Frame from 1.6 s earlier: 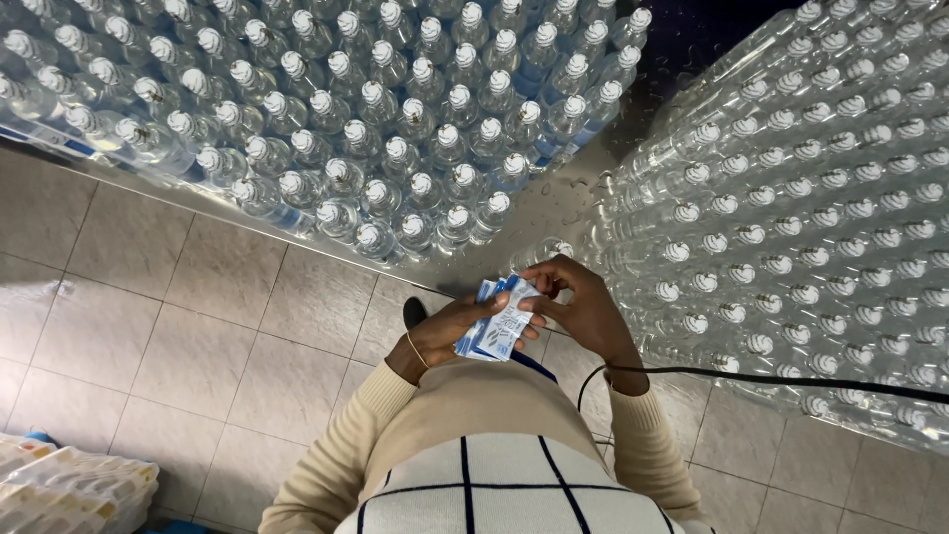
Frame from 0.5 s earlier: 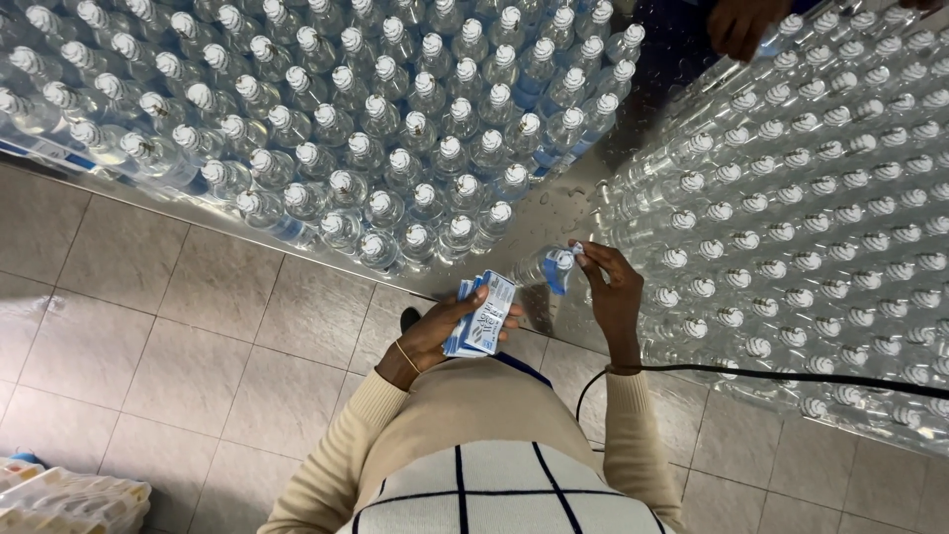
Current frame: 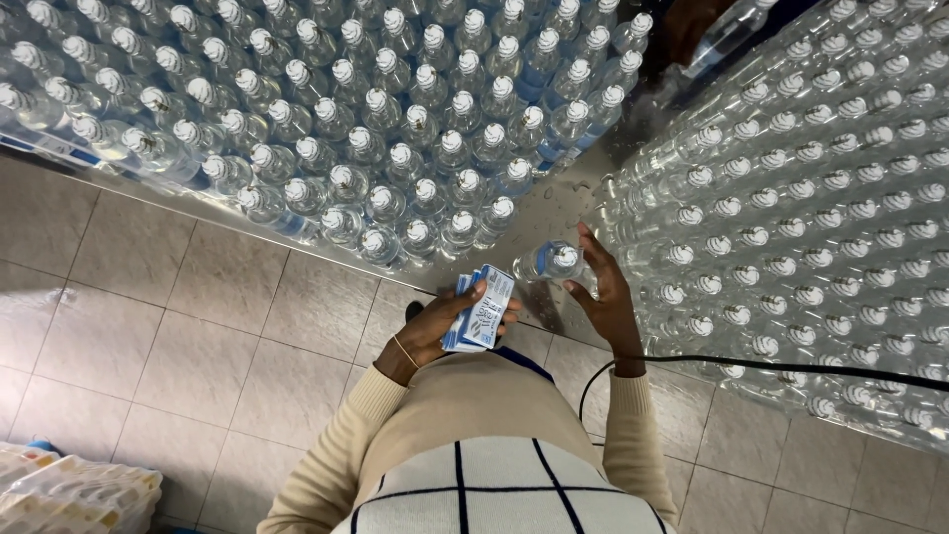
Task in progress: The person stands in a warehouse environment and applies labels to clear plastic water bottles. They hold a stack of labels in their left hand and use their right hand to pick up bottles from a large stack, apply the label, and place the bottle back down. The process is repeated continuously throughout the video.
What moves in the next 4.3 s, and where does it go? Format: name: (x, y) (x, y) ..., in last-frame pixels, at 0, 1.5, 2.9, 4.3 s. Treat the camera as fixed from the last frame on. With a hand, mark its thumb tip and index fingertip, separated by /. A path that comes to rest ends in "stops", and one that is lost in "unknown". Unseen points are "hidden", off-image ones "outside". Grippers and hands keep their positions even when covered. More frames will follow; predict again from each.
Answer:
stack of blue and white labels: (480, 310) (456, 309) (517, 339) (483, 350)
clear water bottle with white cap: (550, 261) (550, 207) (550, 166) (550, 166)
blue and white sleeve label: (555, 261) (546, 210) (551, 175) hidden
blue and white sleeve label: hidden hidden (530, 340) (565, 279)
left hand: (486, 281)/(512, 296) (460, 276)/(484, 288) (528, 310)/(552, 330) (490, 325)/(517, 336)
right hand: (564, 278)/(582, 235) (531, 233)/(558, 212) (566, 269)/(582, 255) (595, 265)/(597, 248)

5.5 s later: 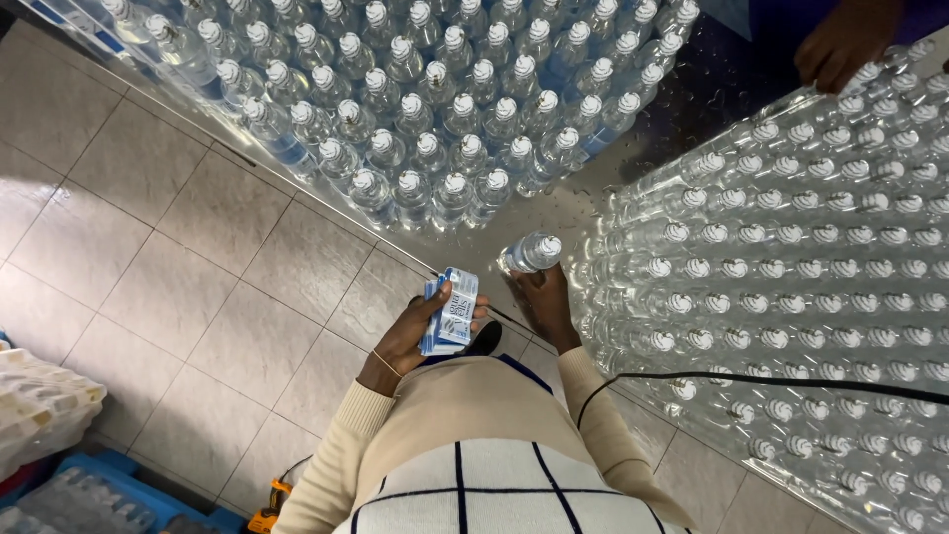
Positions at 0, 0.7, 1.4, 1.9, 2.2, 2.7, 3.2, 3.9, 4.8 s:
stack of blue and white labels: (449, 313) (442, 297) (483, 301) (485, 313) (489, 324) (487, 315) (480, 296) (474, 298) (443, 302)
clear water bottle with white cap: (529, 255) (536, 198) stops
clear water bottle with white cap: hidden hidden (600, 265) (527, 260) (529, 262) (529, 262) (529, 262) (535, 260) (518, 263)
blue and white sleeve label: (525, 257) (530, 202) stops
blue and white sleeve label: hidden hidden (494, 296) (495, 313) (502, 325) (544, 284) (549, 263) (536, 260) (512, 265)
left hand: (451, 284)/(479, 298) (443, 266)/(470, 279) (493, 272)/(517, 291) (496, 285)/(520, 304) (504, 302)/(522, 313) (504, 283)/(520, 299) (487, 264)/(514, 276) (481, 266)/(508, 282) (441, 271)/(470, 281)
right hand: (505, 276)/(533, 246) (519, 219)/(550, 192) (611, 258)/(632, 260) (533, 256)/(555, 243) (517, 306)/(518, 278) (555, 271)/(554, 262) (561, 242)/(561, 233) (530, 279)/(551, 240) (502, 281)/(525, 259)

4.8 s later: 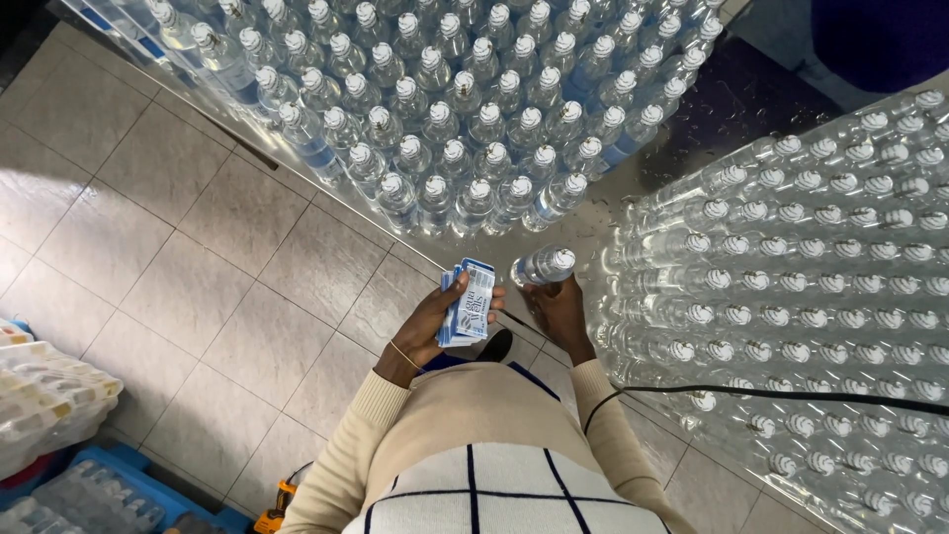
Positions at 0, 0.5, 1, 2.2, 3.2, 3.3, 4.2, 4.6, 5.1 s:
stack of blue and white labels: (467, 304) (471, 301) (502, 306) (526, 323) (506, 305) (502, 305) (470, 300) (446, 300) (452, 302)
clear water bottle with white cap: (541, 268) (536, 227) stops
clear water bottle with white cap: hidden hidden (646, 251) (567, 279) (567, 275) (564, 277) (541, 273) (513, 258) (494, 236)
blue and white sleeve label: (535, 270) (532, 230) stops
blue and white sleeve label: hidden hidden (511, 305) (550, 317) (569, 275) (563, 276) (534, 275) (507, 261) (489, 241)
left hand: (467, 273)/(493, 284) (472, 269)/(498, 282) (509, 274)/(534, 293) (553, 293)/(572, 313) (520, 273)/(537, 292) (517, 273)/(534, 292) (479, 271)/(500, 284) (448, 269)/(475, 282) (457, 271)/(481, 287)
right hand: (522, 286)/(545, 265) (539, 261)/(566, 232) (666, 237)/(680, 241) (574, 297)/(577, 285) (557, 296)/(592, 250) (552, 298)/(588, 253) (518, 295)/(543, 273) (493, 277)/(531, 254) (499, 273)/(514, 274)

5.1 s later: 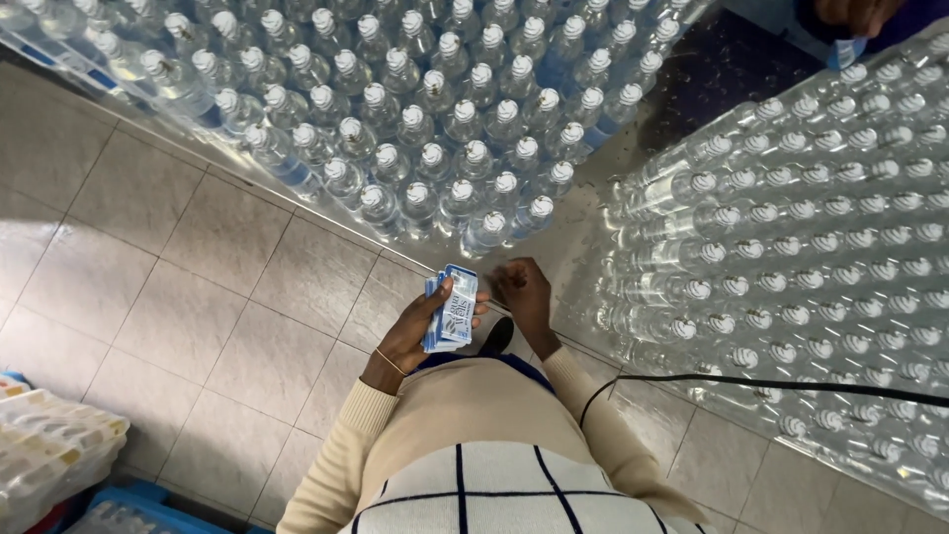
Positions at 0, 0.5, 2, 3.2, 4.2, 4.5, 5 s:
stack of blue and white labels: (449, 310) (512, 318) (513, 326) (493, 307) (465, 315) (463, 317) (446, 319)
clear water bottle with white cap: hidden (646, 326) (548, 278) (548, 275) (533, 273) (533, 272) (513, 274)
blue and white sleeve label: hidden (535, 315) (565, 306) (558, 279) (528, 277) (527, 276) (505, 279)
left hand: (450, 278)/(477, 290) (527, 291)/(543, 310) (526, 292)/(545, 308) (497, 275)/(521, 288) (462, 282)/(491, 292) (459, 285)/(487, 294) (441, 293)/(474, 302)
right hand: (493, 270)/(508, 270) (657, 316)/(676, 318) (575, 283)/(576, 269) (564, 289)/(567, 252) (517, 297)/(541, 255) (515, 292)/(533, 261) (494, 296)/(514, 262)

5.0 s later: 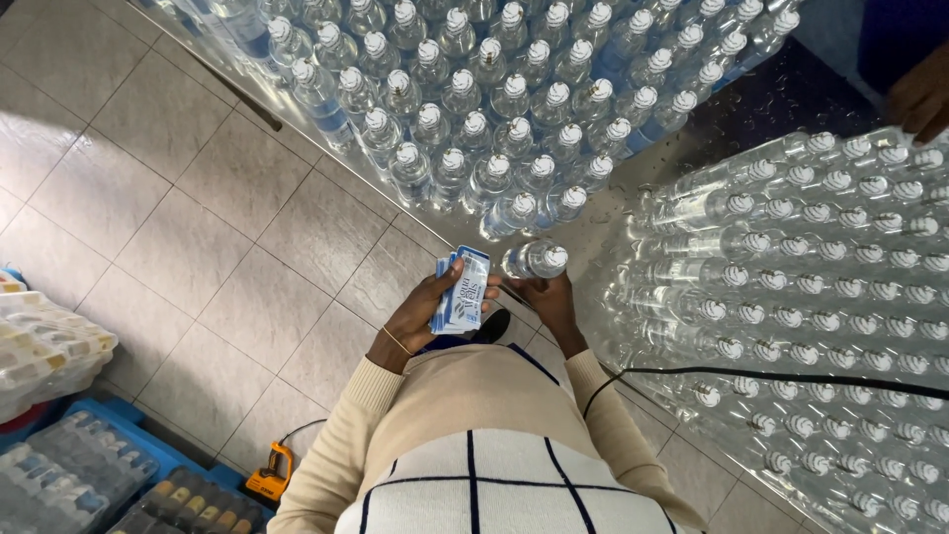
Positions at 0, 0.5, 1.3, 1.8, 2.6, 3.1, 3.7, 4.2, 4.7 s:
stack of blue and white labels: (461, 291) (425, 293) (476, 293) (502, 296) (540, 325) (533, 321) (527, 313) (523, 305) (511, 302)
clear water bottle with white cap: (534, 261) (481, 245) (472, 217) stops
clear water bottle with white cap: hidden hidden hidden (647, 237) (592, 274) (592, 274) (592, 274) (585, 271) (579, 267)
blue and white sleeve label: (528, 263) (473, 248) (471, 220) (471, 220) hidden hidden hidden hidden hidden
blue and white sleeve label: hidden hidden hidden (514, 297) (566, 328) (627, 289) (606, 271) (589, 272) (574, 268)
left hand: (462, 263)/(492, 280) (423, 258)/(454, 269) (484, 263)/(507, 287) (513, 269)/(535, 289) (570, 302)/(579, 323) (552, 301)/(565, 321) (545, 286)/(559, 307) (540, 277)/(554, 298) (529, 271)/(544, 293)
right hand: (509, 281)/(534, 251) (468, 261)/(494, 239) (671, 245)/(701, 230) (662, 229)/(685, 223) (578, 313)/(584, 291) (637, 291)/(643, 276) (613, 288)/(623, 266) (568, 291)/(619, 252) (558, 282)/(583, 264)

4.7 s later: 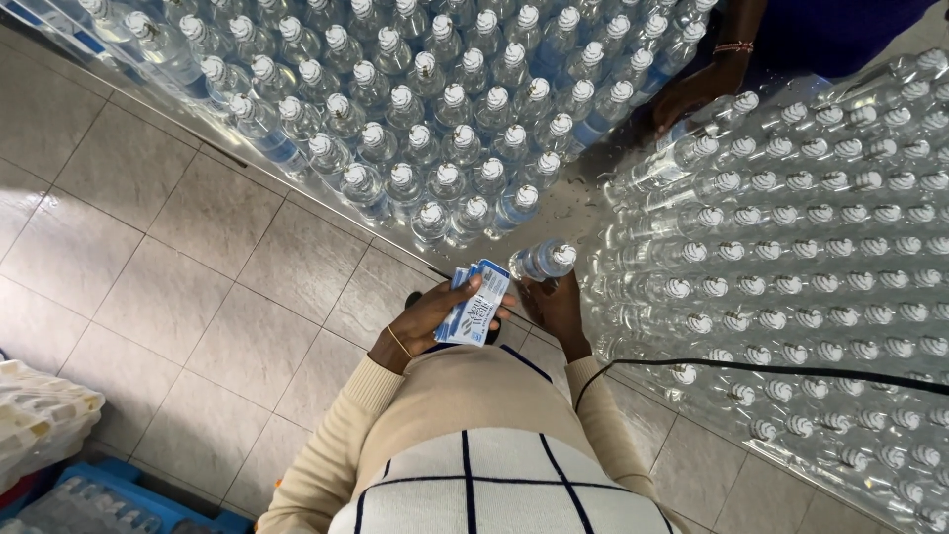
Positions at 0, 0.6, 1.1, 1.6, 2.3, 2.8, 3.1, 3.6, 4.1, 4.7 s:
stack of blue and white labels: (473, 304) (432, 306) (467, 309) (500, 312) (514, 317) (517, 321) (509, 316) (506, 310) (498, 309) (476, 313)
clear water bottle with white cap: (541, 261) (506, 249) (498, 244) stops
clear water bottle with white cap: hidden hidden hidden (605, 278) (558, 268) (558, 268) (558, 268) (558, 268) (559, 268) (548, 264)
blue and white sleeve label: (535, 263) (501, 252) (494, 248) stops
blue and white sleeve label: hidden hidden hidden (508, 314) (524, 320) (532, 319) (536, 306) (572, 268) (562, 267) (551, 265)
left hand: (485, 271)/(506, 291) (433, 276)/(462, 290) (475, 282)/(498, 300) (515, 288)/(531, 309) (536, 294)/(548, 308) (540, 295)/(555, 315) (538, 284)/(551, 304) (527, 281)/(545, 298) (511, 279)/(530, 298) (488, 280)/(509, 300)
right hand: (526, 278)/(548, 258) (486, 266)/(527, 239) (592, 271)/(613, 257) (621, 273)/(633, 270) (543, 306)/(547, 276) (562, 299)/(567, 272) (567, 295)/(566, 280) (598, 258)/(596, 242) (577, 284)/(582, 250) (542, 285)/(583, 241)

